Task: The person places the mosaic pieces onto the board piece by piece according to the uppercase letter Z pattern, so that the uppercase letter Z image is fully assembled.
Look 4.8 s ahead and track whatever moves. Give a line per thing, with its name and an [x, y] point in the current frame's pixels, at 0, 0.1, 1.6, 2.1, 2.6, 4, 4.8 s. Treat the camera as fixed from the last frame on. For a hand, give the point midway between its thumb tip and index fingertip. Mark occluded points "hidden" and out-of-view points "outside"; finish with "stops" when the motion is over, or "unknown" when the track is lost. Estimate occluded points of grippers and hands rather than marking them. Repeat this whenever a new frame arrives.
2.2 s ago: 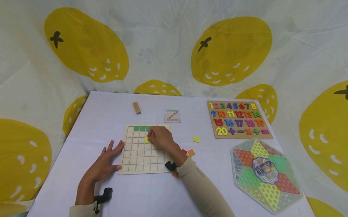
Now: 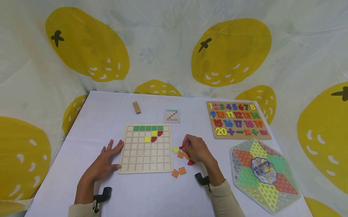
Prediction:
red quarter-circle tile: [182, 148] [180, 147] [147, 146] stops
yellow square tile: [176, 149] [176, 149] hidden hidden hidden [176, 150] [156, 146]
right hand: [186, 148] [185, 148] [150, 144] [149, 146] [150, 146] [178, 151] [159, 145]

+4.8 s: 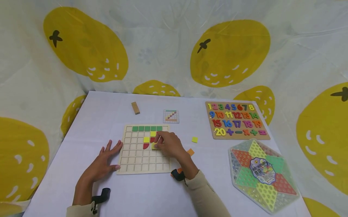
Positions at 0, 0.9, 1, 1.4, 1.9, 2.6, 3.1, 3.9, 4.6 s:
yellow square tile: [155, 146] [139, 146] stops
red quarter-circle tile: [190, 163] [190, 163] [190, 163] [190, 163] [190, 163] [190, 163] [187, 163] [166, 156] [140, 153]
right hand: [158, 145] [143, 147] [143, 147] [152, 144] [175, 147] [194, 164] [191, 165] [170, 157] [145, 153]

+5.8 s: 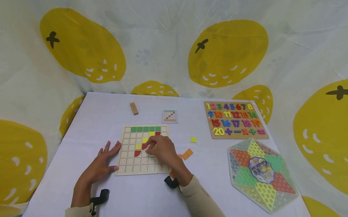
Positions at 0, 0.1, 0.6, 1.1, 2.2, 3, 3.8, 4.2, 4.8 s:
yellow square tile: [194, 139] [194, 139] [193, 139] [193, 139] [161, 142] [132, 153] stops
right hand: [149, 149] [153, 147] [181, 138] [197, 140] [166, 142] [136, 153] [135, 151] [151, 143] [173, 149]

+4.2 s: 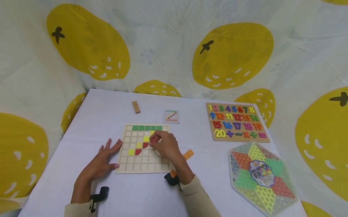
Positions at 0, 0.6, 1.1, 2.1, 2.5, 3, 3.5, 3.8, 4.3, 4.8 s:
orange square tile: [179, 158] [179, 158] [179, 157] [159, 156] [144, 158] [132, 160] stops
right hand: [152, 143] [175, 149] [182, 159] [162, 156] [148, 158] [137, 160] [134, 159] [141, 157] [168, 165] [175, 173]

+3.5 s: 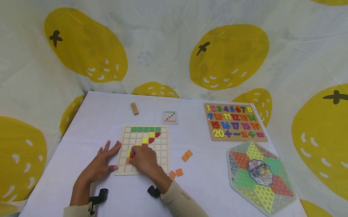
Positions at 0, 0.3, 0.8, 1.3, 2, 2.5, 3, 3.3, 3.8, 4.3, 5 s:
orange square tile: [172, 175] [172, 175] [172, 175] [172, 173] [165, 172] [148, 164] [140, 160] [136, 160] [135, 163] [136, 160] [137, 160]
right hand: [133, 160] [140, 158] [166, 166] [174, 174] [168, 172] [153, 164] [144, 160] [140, 160] [139, 162] [141, 160] [158, 164]

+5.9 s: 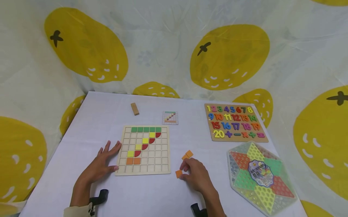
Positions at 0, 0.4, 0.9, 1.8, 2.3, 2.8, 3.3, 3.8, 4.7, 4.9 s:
orange square tile: [179, 174] [173, 172] [157, 165] [144, 161] stops
orange square tile: [185, 157] [185, 157] [185, 157] [185, 157] [185, 157] [185, 158] [184, 158] [179, 159] [157, 158] [154, 158]
right hand: [184, 175] [178, 173] [162, 165] [148, 160] [154, 159] [181, 155] [189, 158] [184, 159] [162, 158] [159, 158]

